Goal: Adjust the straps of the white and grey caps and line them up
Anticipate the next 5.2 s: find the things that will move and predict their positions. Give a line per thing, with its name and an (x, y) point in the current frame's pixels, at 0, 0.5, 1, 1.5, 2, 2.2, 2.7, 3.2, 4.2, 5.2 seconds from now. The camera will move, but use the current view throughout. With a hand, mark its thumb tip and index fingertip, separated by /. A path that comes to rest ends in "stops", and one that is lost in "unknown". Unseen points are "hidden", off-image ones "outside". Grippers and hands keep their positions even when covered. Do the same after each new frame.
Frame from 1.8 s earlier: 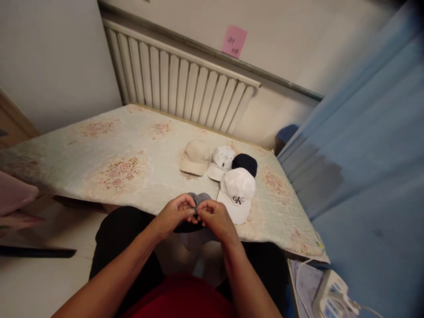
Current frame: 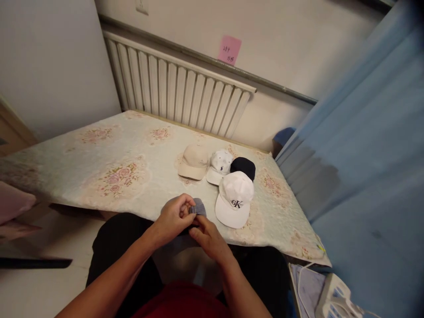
grey baseball cap: (191, 222) (180, 217) (184, 214) (183, 213) (184, 209) (182, 210) (183, 212) (186, 213) (192, 209) (192, 210)
left hand: (194, 214)/(194, 207) (190, 216)/(191, 210) (182, 220)/(173, 203) (165, 210)/(168, 190) (169, 206)/(172, 187) (164, 205)/(167, 187) (166, 206)/(166, 198) (172, 216)/(174, 213) (182, 217)/(182, 215) (178, 226)/(182, 227)
right hand: (190, 229)/(186, 218) (199, 202)/(191, 202) (205, 195)/(197, 194) (204, 194)/(200, 192) (206, 187)/(198, 184) (208, 187)/(200, 183) (209, 189)/(202, 187) (212, 189)/(205, 187) (189, 204)/(187, 209) (211, 194)/(203, 189)

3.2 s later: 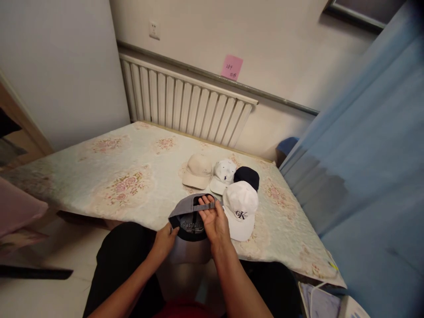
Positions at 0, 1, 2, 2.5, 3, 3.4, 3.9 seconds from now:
grey baseball cap: (191, 223) (197, 219) (197, 221) (193, 216) (190, 221) (190, 228) (189, 232)
left hand: (177, 226)/(178, 223) (187, 227)/(187, 226) (182, 237)/(186, 238) (167, 225)/(172, 217) (165, 207)/(182, 204) (175, 212)/(185, 207) (174, 212)/(186, 210)
right hand: (217, 199)/(210, 196) (194, 214)/(192, 219) (216, 205)/(208, 199) (217, 209)/(214, 201) (215, 211)/(209, 205) (218, 210)/(211, 204) (215, 215)/(212, 207)

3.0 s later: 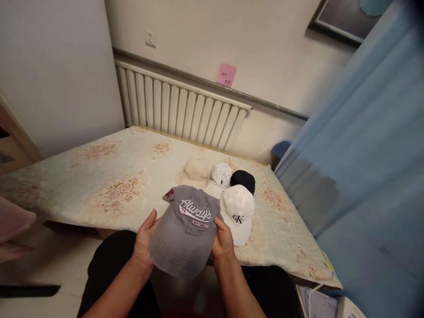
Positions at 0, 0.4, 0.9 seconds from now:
grey baseball cap: (187, 228) (187, 235) (186, 239)
left hand: (161, 214)/(179, 210) (171, 218)/(182, 213) (170, 218)/(183, 216)

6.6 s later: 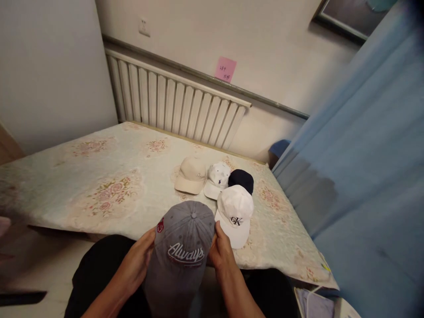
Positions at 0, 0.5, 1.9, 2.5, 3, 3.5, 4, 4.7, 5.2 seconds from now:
grey baseball cap: (182, 251) (192, 204) (195, 197) (196, 203) (198, 204) stops
left hand: (158, 232)/(166, 222) (177, 196)/(180, 190) (181, 198)/(183, 197) unknown

